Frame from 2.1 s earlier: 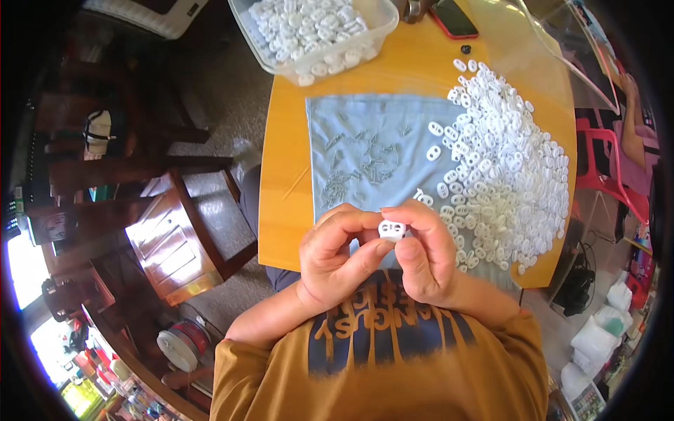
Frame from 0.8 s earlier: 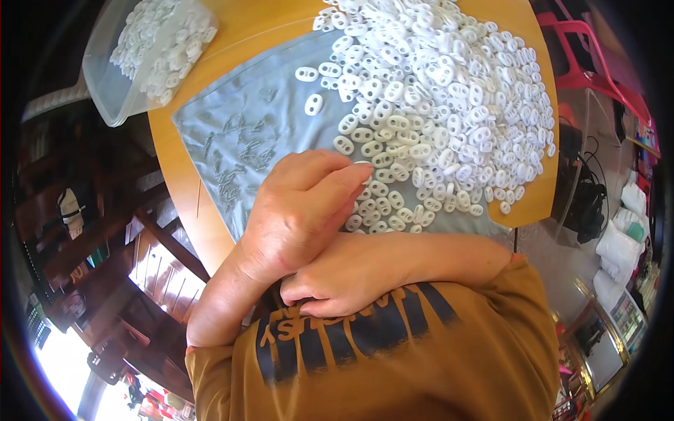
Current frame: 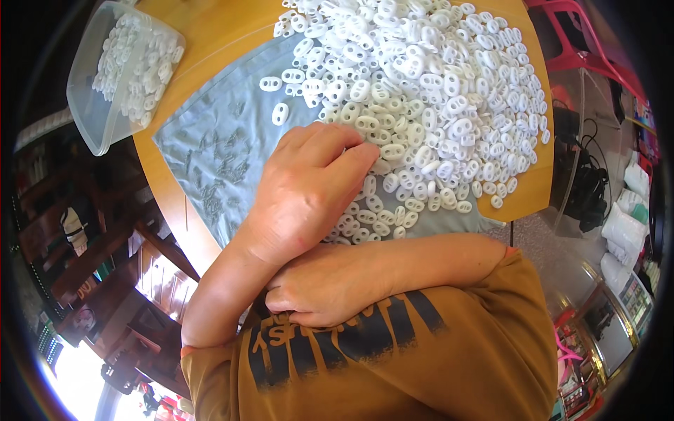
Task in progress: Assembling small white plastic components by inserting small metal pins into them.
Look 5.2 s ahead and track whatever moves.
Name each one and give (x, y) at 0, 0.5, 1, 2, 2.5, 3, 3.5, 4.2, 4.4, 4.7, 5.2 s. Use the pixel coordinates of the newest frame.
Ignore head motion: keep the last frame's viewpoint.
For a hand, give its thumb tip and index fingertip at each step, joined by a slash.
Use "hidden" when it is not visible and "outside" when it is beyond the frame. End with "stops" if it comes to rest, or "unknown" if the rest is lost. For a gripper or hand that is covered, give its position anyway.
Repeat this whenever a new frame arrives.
small white plastic plunger insert: hidden hidden (274, 244) (267, 282) (270, 282) (270, 279) (271, 274) (269, 273) (270, 271) (270, 271) (239, 279)
left hand: (356, 163)/(369, 150) (358, 167)/(362, 156) (273, 253)/(269, 238) (265, 286)/(262, 279) (268, 285)/(265, 280) (266, 281)/(265, 276) (269, 277)/(265, 268) (267, 274)/(263, 267) (268, 273)/(264, 266) (267, 275)/(263, 267) (237, 280)/(234, 275)
right hand: (299, 314)/(297, 305) (301, 317)/(291, 305) (312, 321)/(296, 310) (251, 198)/(248, 192) (254, 197)/(251, 198) (260, 194)/(241, 193) (267, 200)/(241, 190) (268, 204)/(240, 186) (258, 198)/(243, 192) (254, 188)/(246, 190) (226, 229)/(230, 223)

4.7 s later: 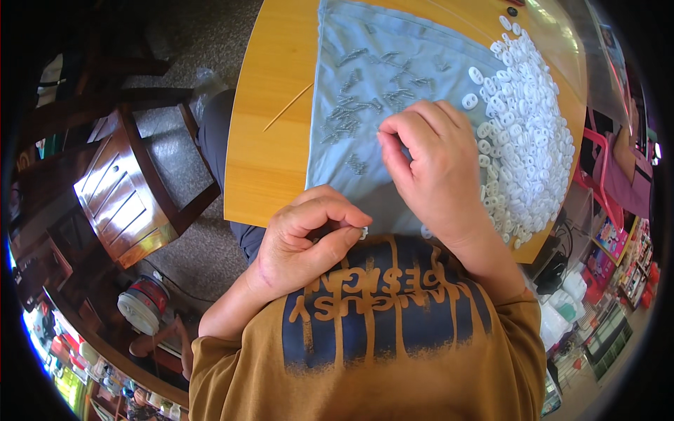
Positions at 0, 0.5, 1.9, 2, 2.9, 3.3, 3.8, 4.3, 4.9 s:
small white plastic plunger insert: (364, 232) (365, 228) (374, 171) (376, 173) (390, 185) (398, 192) (399, 191) (401, 198) (396, 199)
small metal spring pin: hidden (392, 160) (386, 171) (387, 173) (399, 188) (403, 193) (407, 195) (410, 202) (402, 202)
left hand: (351, 235)/(362, 223) (348, 229)/(367, 220) (372, 180)/(371, 169) (373, 184)/(375, 173) (376, 182)/(380, 162) (382, 191)/(386, 170) (388, 195)/(392, 177) (387, 202)/(390, 181) (386, 208)/(390, 191)
right hand: (393, 136)/(397, 133) (397, 161)/(406, 157) (401, 178)/(392, 174) (402, 181)/(390, 178) (417, 193)/(404, 185) (421, 197)/(406, 192) (418, 203)/(423, 195) (420, 212)/(423, 207) (412, 216)/(411, 207)

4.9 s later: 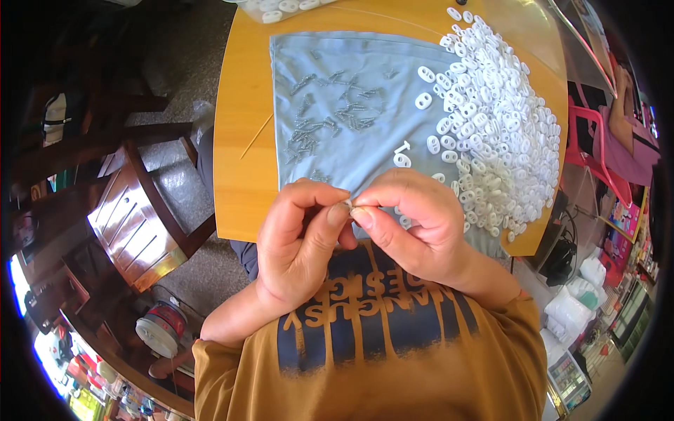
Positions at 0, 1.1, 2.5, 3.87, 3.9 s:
white oval cord lock shell: (423, 100) (403, 162) (376, 207) (385, 201) (384, 201)
small white plastic plunger insert: (348, 203) (323, 200) (363, 205) (379, 214) (379, 214)
small metal spring pin: (353, 205) (334, 197) hidden hidden hidden
left hand: (339, 212)/(341, 196) (305, 194)/(312, 186) (352, 207)/(349, 187) (364, 237)/(363, 181) (365, 238)/(364, 183)
right hand: (363, 216)/(361, 208) (415, 160)/(399, 142) (390, 206)/(367, 185) (378, 229)/(354, 165) (378, 232)/(353, 167)

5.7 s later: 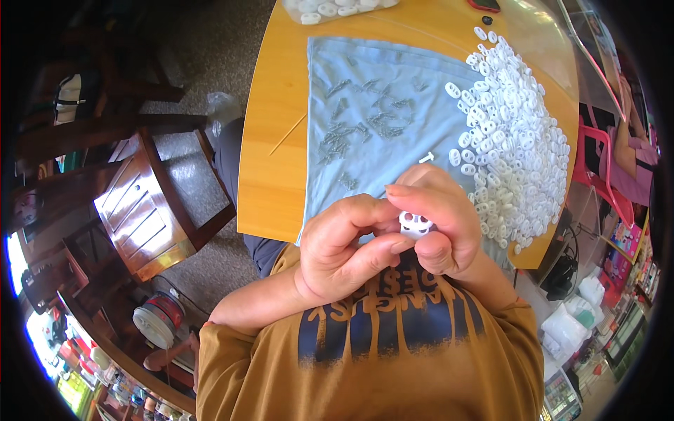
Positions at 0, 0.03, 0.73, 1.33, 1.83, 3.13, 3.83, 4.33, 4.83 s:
white oval cord lock shell: (416, 220) (417, 220) (410, 234) (394, 196) hidden hidden hidden hidden hidden
small white plastic plunger insert: hidden hidden hidden hidden hidden hidden (451, 199) (424, 205) (411, 202)
white oval cord lock shell: hidden hidden hidden hidden hidden hidden (442, 197) (452, 144) (451, 142)
left hand: (401, 250)/(394, 219) (401, 249)/(393, 220) (403, 245)/(393, 231) (380, 204)/(380, 184) (373, 32)/(375, 25) (463, 193)/(477, 185) (449, 208)/(448, 202) (415, 208)/(422, 210) (403, 209)/(411, 210)
right hand: (417, 261)/(385, 188) (417, 261)/(385, 188) (411, 254)/(387, 210) (403, 240)/(413, 166) (373, 317)/(384, 301) (381, 310)/(382, 298) (468, 210)/(469, 185) (447, 213)/(456, 193) (426, 212)/(430, 203)

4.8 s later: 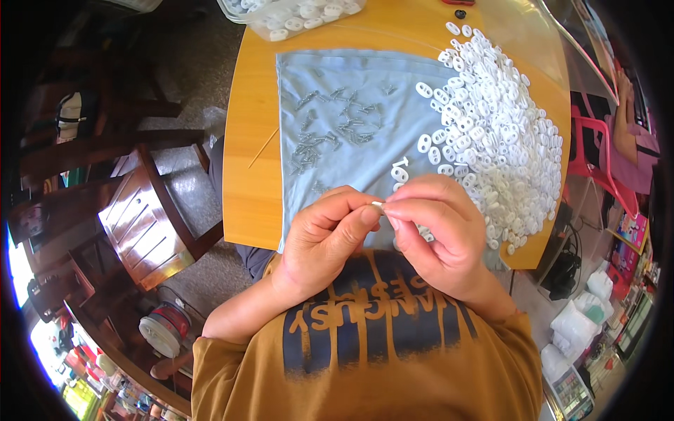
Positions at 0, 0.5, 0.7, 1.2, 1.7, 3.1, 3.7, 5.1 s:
white oval cord lock shell: (424, 89) (424, 89) (424, 89) (424, 89) (424, 89) (424, 89) (424, 89) (414, 100)
small white plastic plunger insert: (378, 205) (365, 206) (357, 209) (365, 214) (357, 211) (337, 204) (345, 213) (314, 190)
small metal spring pin: hidden hidden hidden hidden hidden (350, 206) (354, 214) (325, 191)
left hand: (372, 212)/(382, 214) (353, 214)/(362, 202) (348, 216)/(349, 206) (351, 220)/(357, 213) (349, 220)/(345, 209) (326, 216)/(330, 188) (335, 222)/(343, 195) (300, 195)/(309, 177)
right hand: (395, 215)/(393, 205) (386, 183)/(391, 172) (388, 138)/(391, 130) (386, 128)/(392, 124) (391, 126)/(396, 125) (363, 213)/(365, 202) (367, 218)/(368, 215) (419, 110)/(418, 99)

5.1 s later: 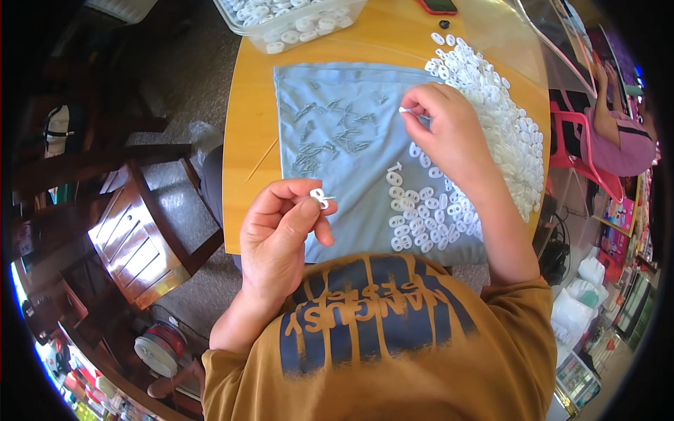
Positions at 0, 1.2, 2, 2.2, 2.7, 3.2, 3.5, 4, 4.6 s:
white oval cord lock shell: (405, 109) (364, 176) (363, 178) (362, 181) (359, 184) (364, 182) (364, 187) (371, 192) (370, 200)
small white plastic plunger insert: (319, 198) (337, 194) (345, 196) (347, 196) (350, 193) (355, 195) (357, 198) (370, 206) (371, 210)
small metal spring pin: (330, 198) (348, 190) (355, 193) (357, 194) hidden hidden hidden hidden hidden
left hand: (306, 203)/(313, 185) (330, 203)/(330, 180) unknown
right hand: (410, 118)/(409, 108) (384, 184)/(365, 162) (372, 191)/(371, 172) (373, 195)/(373, 177) (370, 196)/(365, 180) (376, 196)/(372, 174) (374, 203)/(375, 180) (376, 220)/(371, 180) (376, 220)/(369, 190)

